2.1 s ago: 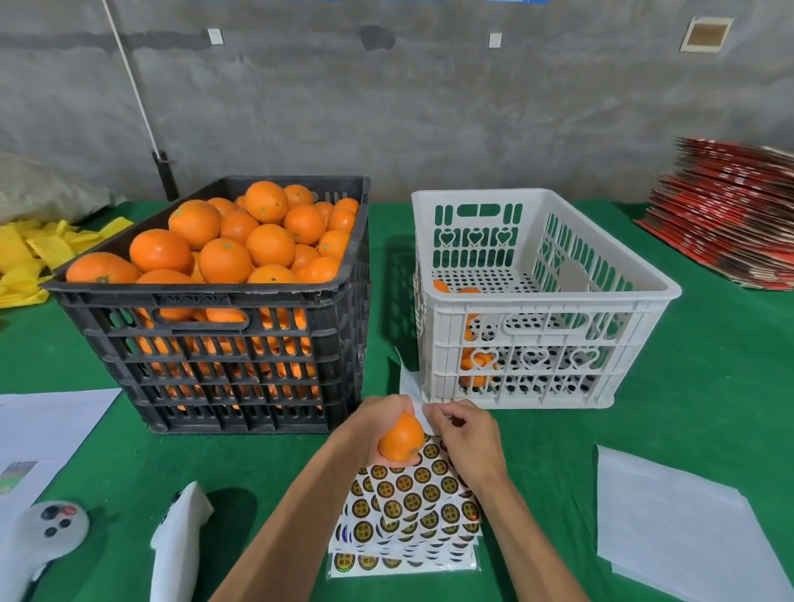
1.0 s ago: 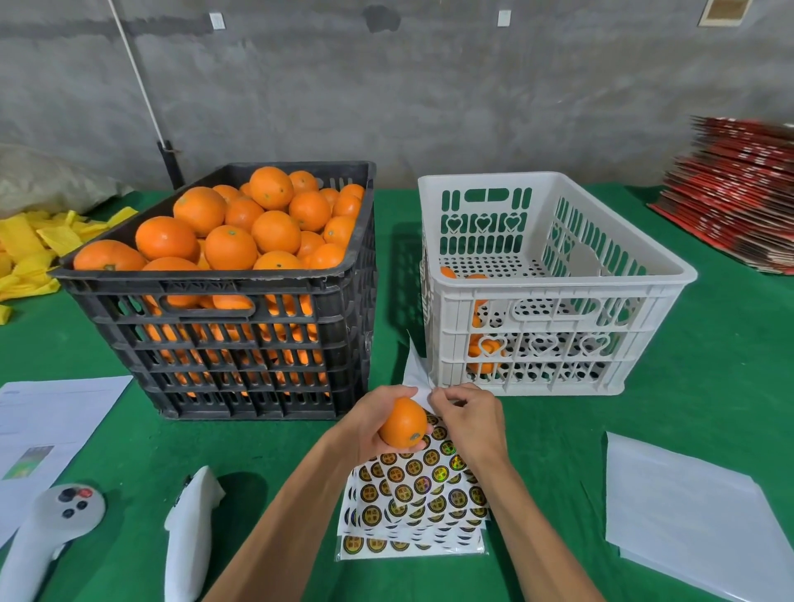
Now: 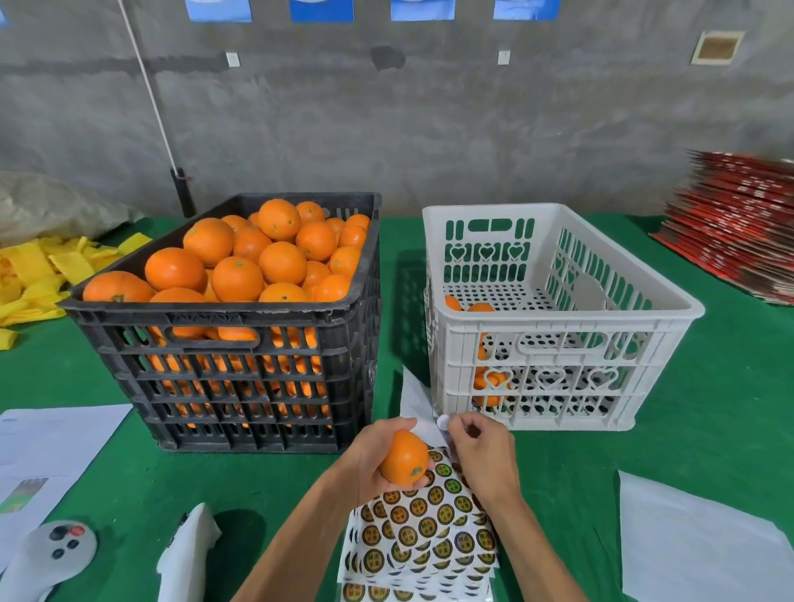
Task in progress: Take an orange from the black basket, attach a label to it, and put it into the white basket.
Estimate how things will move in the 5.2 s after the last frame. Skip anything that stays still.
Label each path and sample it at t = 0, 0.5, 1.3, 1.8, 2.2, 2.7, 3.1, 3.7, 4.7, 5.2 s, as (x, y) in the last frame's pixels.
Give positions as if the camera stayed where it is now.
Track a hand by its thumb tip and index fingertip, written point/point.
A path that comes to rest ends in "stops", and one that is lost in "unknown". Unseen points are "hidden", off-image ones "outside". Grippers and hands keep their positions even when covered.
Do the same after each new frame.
orange: (403, 458) (381, 453) (369, 460) (383, 437) (505, 259) hidden hidden hidden hidden hidden
orange: hidden hidden hidden hidden hidden hidden hidden (313, 235) (359, 462) (367, 465)
white sticker backing sheet: (418, 407) (418, 407) (427, 421) (435, 410) (567, 456) (563, 484) stops
round sticker: (443, 422) (395, 430) hidden hidden hidden hidden hidden hidden hidden hidden
left hand: (420, 427)/(406, 434) (393, 398)/(402, 423) (370, 416)/(377, 429) (393, 421)/(400, 406) (547, 266)/(517, 229) (538, 305)/(525, 295) (397, 230)/(401, 230) (345, 246)/(313, 223) (335, 441)/(362, 437) (348, 441)/(370, 444)
right hand: (451, 418)/(449, 442) (407, 441)/(395, 432) (384, 462)/(410, 449) (475, 404)/(467, 420) (635, 448)/(634, 478) (602, 399)/(599, 374) (430, 345)/(427, 321) (381, 311)/(382, 292) (377, 460)/(384, 433) (387, 439)/(381, 444)

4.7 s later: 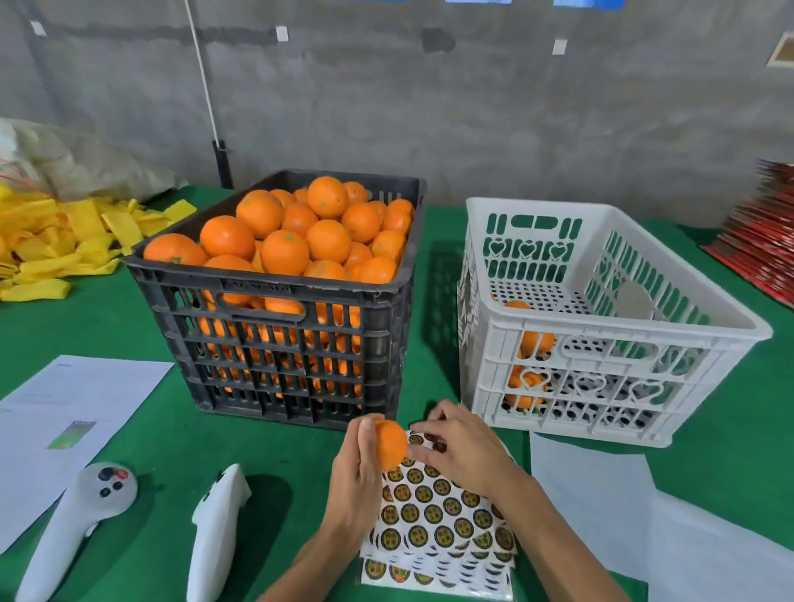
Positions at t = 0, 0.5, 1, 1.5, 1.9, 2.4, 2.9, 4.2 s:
orange: (388, 444) (397, 449) (413, 417) (528, 281) hidden hidden hidden hidden
orange: (377, 272) (377, 272) (377, 272) (380, 268) (381, 265) (420, 346) (401, 427) (399, 431)
left hand: (367, 421)/(393, 420) (381, 423)/(400, 429) (386, 375)/(419, 402) (451, 217)/(469, 235) (379, 282)/(387, 258) (437, 370)/(418, 315) (414, 436)/(395, 401) (408, 438)/(394, 409)
right hand: (405, 445)/(411, 419) (415, 426)/(408, 429) (432, 404)/(419, 395) (504, 294)/(541, 261) (527, 297)/(523, 277) (476, 361)/(471, 341) (420, 436)/(433, 421) (436, 437)/(437, 433)

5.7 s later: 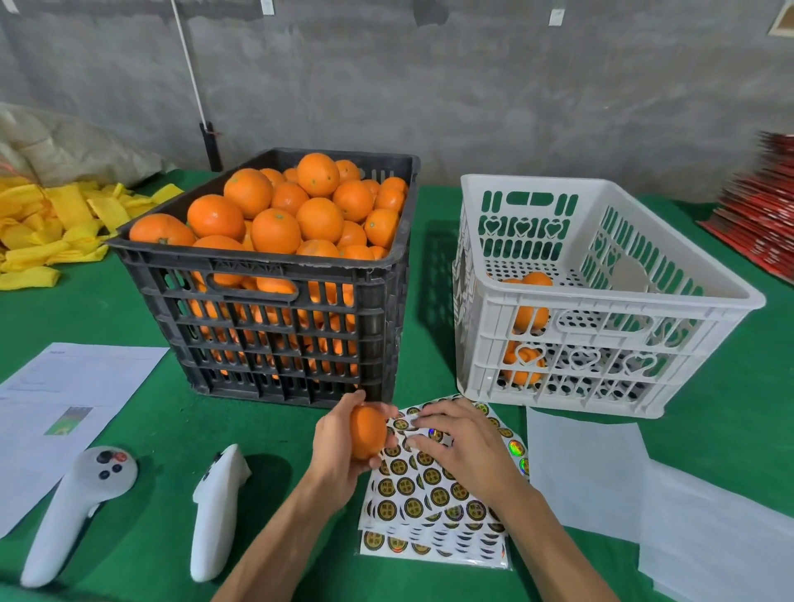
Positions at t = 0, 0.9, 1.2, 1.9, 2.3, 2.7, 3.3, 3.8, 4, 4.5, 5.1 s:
orange: (367, 431) (382, 421) (399, 397) (486, 290) (485, 307) (480, 332) (483, 335) (488, 222) (526, 227) hidden hidden
orange: (318, 174) (318, 174) (318, 174) (318, 174) (318, 174) (318, 174) (318, 174) (318, 174) (318, 174) (320, 171) (396, 358)
round sticker: hidden (432, 381) (447, 363) (503, 295) (530, 268) (507, 291) hidden hidden hidden hidden hidden
left hand: (366, 396)/(388, 413) (388, 381)/(387, 404) (397, 355)/(402, 377) (477, 243)/(499, 269) (502, 259)/(506, 271) (510, 290)/(507, 299) (501, 308)/(510, 310) (498, 207)/(497, 186) (436, 182)/(436, 172) (340, 181)/(332, 152) (429, 388)/(394, 324)
right hand: (410, 437)/(412, 417) (434, 387)/(427, 381) (424, 392)/(411, 376) (502, 306)/(503, 255) (531, 280)/(532, 267) (514, 311)/(513, 306) (511, 319)/(489, 308) (506, 207)/(489, 178) (512, 241)/(512, 208) (505, 261)/(492, 246) (456, 375)/(439, 362)

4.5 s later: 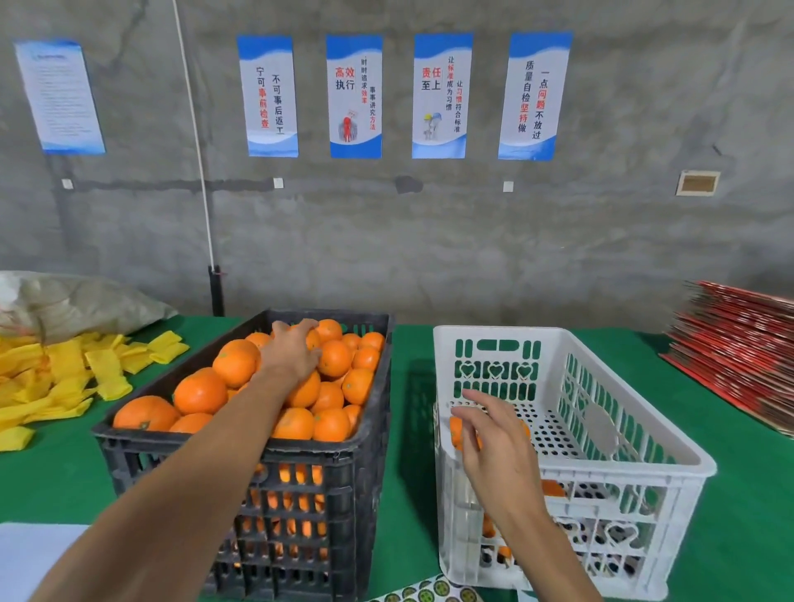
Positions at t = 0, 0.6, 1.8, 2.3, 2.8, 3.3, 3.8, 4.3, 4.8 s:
orange: (301, 340) (356, 560) outside (386, 518) hidden hidden hidden hidden hidden
orange: (303, 387) (303, 387) (303, 387) (303, 387) (325, 381) (339, 366) (388, 550) (376, 597) (382, 598)
left hand: (320, 348)/(314, 322) (393, 592)/(357, 514) outside/(359, 581) (391, 500)/(400, 479) (354, 372)/(362, 348) (352, 369)/(345, 337) (402, 584)/(380, 519) outside/(360, 563) outside/(364, 565)
right hand: (467, 429)/(454, 415) (430, 560)/(411, 543) outside (400, 552)/(409, 484) (481, 429)/(488, 396) (426, 440)/(422, 412) (409, 574)/(396, 544) outside/(417, 591) outside

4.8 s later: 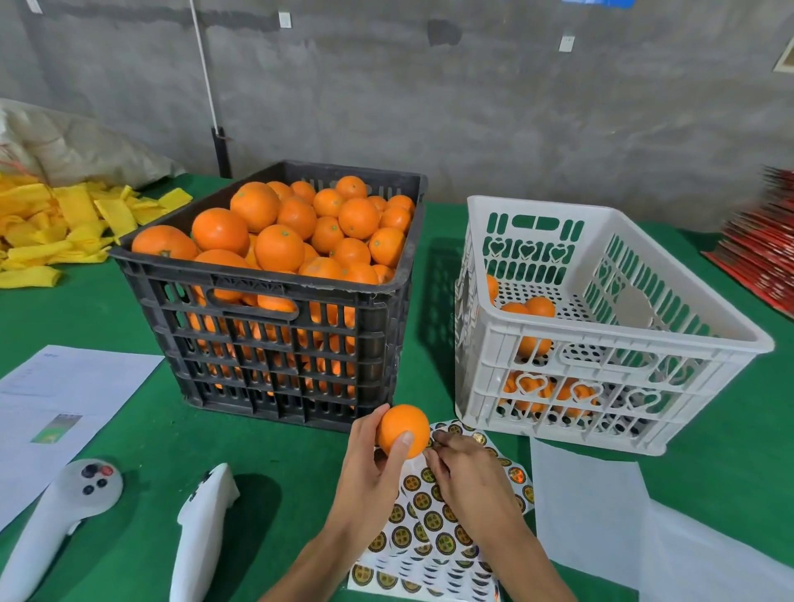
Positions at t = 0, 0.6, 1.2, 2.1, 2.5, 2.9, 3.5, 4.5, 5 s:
orange: (403, 431) (400, 429) (428, 380) (582, 242) (565, 261) hidden hidden hidden hidden
orange: (279, 248) (279, 248) (279, 248) (279, 248) (279, 248) (293, 245) (356, 240) (354, 441) (376, 458)
round sticker: hidden (442, 466) (437, 381) hidden hidden hidden hidden hidden hidden
round sticker: hidden hidden hidden hidden hidden hidden hidden (393, 448) (405, 420)
left hand: (404, 434)/(389, 403) (401, 433)/(385, 403) (421, 388)/(408, 354) (555, 245)/(553, 243) (536, 248)/(535, 236) (340, 240)/(330, 216) (389, 261)/(348, 202) (349, 428)/(362, 431) (367, 440)/(386, 451)
right hand: (427, 441)/(426, 438) (436, 471)/(439, 462) (440, 389)/(461, 340) (576, 257)/(584, 230) (563, 265)/(564, 244) (421, 252)/(409, 236) (400, 260)/(391, 225) (387, 457)/(389, 437) (406, 419)/(400, 423)

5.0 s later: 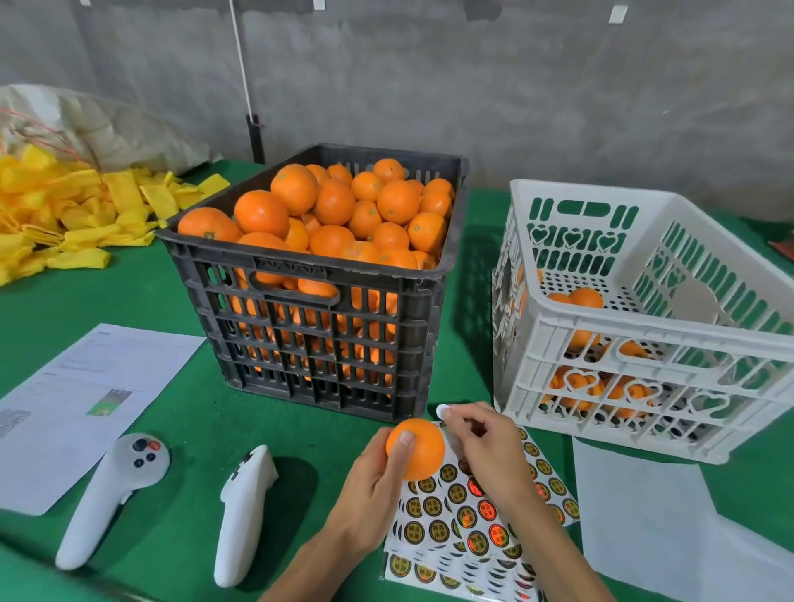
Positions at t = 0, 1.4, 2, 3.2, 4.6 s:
orange: (398, 201) (403, 195) (470, 231) (433, 434) hidden
left hand: (407, 430)/(424, 442) (402, 219)/(426, 188) (487, 273)/(500, 202) (448, 434)/(431, 412) (444, 195)/(449, 191)
right hand: (444, 410)/(438, 414) (488, 240)/(500, 213) (507, 252)/(514, 203) (461, 453)/(465, 436) (595, 280)/(596, 254)

